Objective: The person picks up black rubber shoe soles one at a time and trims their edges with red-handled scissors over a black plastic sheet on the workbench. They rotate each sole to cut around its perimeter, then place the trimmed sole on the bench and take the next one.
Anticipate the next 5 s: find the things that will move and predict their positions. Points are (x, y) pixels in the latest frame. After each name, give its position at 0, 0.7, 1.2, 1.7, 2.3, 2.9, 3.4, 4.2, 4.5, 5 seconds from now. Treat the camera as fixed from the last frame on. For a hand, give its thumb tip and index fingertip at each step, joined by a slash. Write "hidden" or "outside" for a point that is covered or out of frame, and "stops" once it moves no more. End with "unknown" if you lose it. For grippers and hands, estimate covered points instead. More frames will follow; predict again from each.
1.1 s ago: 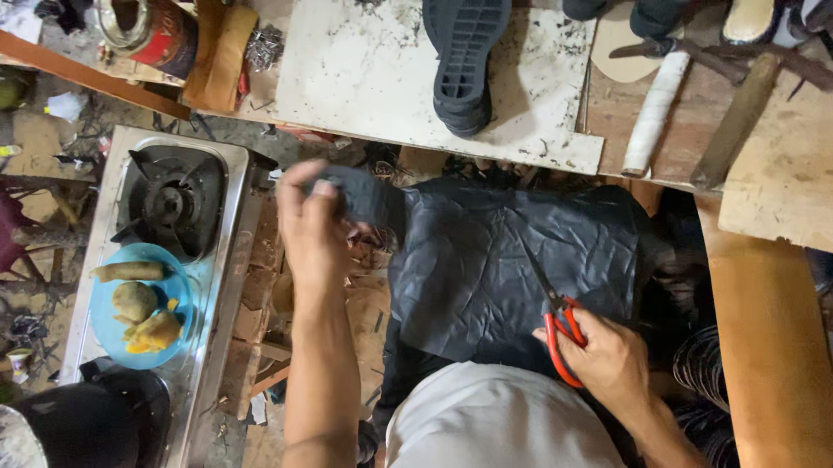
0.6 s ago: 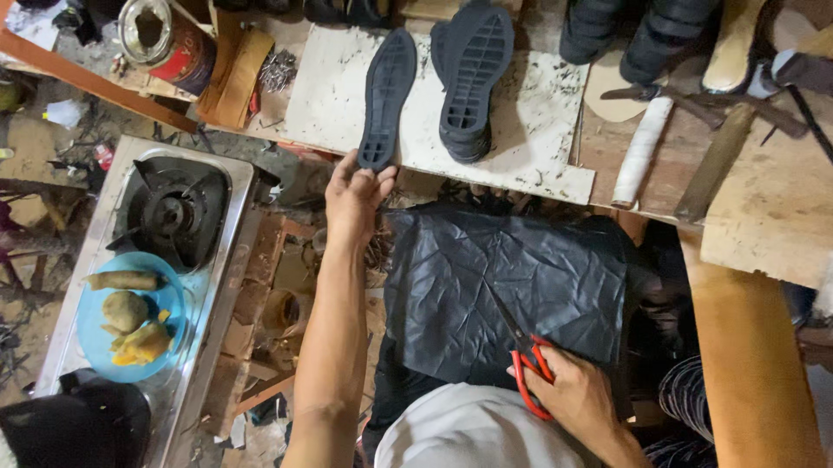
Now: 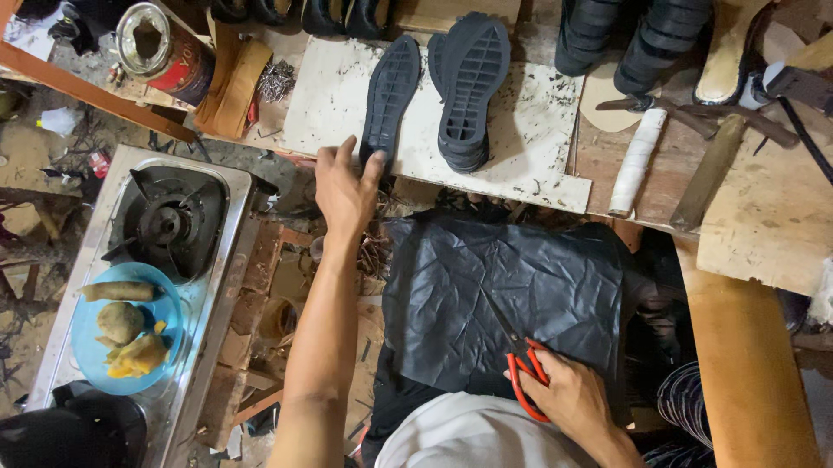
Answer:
black rubber shoe sole: (389, 101) (337, 241) (455, 309) (466, 313) (451, 285) (454, 298) (448, 298) (458, 307) (460, 309) (473, 327)
red-handled scissors: (517, 346) (537, 324) (532, 315) (529, 325) (529, 346) (528, 355) (527, 356) (526, 351) (524, 353) (532, 346)
left hand: (383, 151)/(351, 132) (318, 232)/(312, 213) (434, 272)/(451, 268) (468, 314)/(470, 291) (454, 296)/(451, 260) (459, 312)/(457, 266) (453, 312)/(454, 271) (462, 324)/(464, 276) (464, 327)/(467, 281) (446, 285)/(453, 268)
right hand: (512, 371)/(527, 339) (515, 357)/(531, 334) (506, 356)/(512, 325) (509, 360)/(517, 335) (514, 380)/(540, 339) (513, 389)/(538, 356) (518, 386)/(537, 364) (514, 380)/(536, 347) (515, 377)/(532, 362) (518, 380)/(528, 361)

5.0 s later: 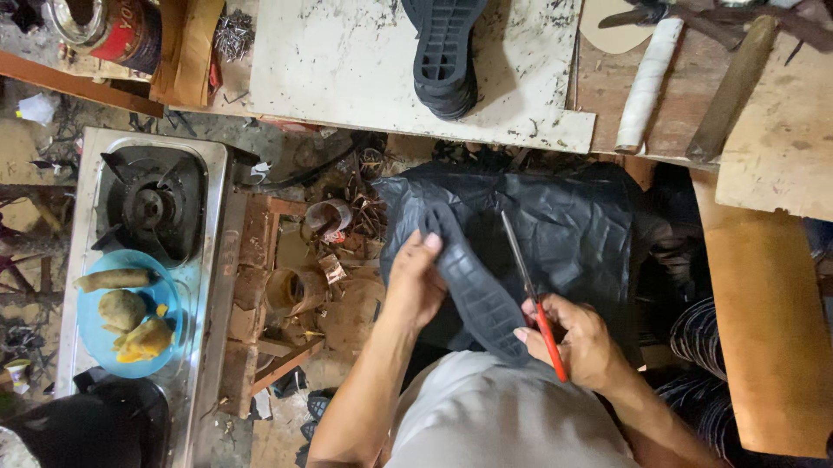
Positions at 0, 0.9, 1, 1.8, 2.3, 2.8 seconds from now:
black rubber shoe sole: (471, 286) (356, 57) (356, 50) stops
red-handled scissors: (535, 299) (536, 301) (539, 298) (526, 298) (568, 304) (548, 312)
black rubber shoe sole: (446, 26) (446, 26) (446, 26) (443, 8) (513, 245) (409, 220)
left hand: (439, 245)/(446, 226) (353, 104)/(326, 75) (353, 95)/(328, 66) (471, 61)/(436, 34) (502, 306)/(521, 285) (446, 254)/(435, 214)
right hand: (521, 334)/(531, 314) (520, 332)/(532, 314) (522, 329)/(534, 312) (513, 331)/(526, 311) (543, 309)/(544, 291) (533, 345)/(546, 318)

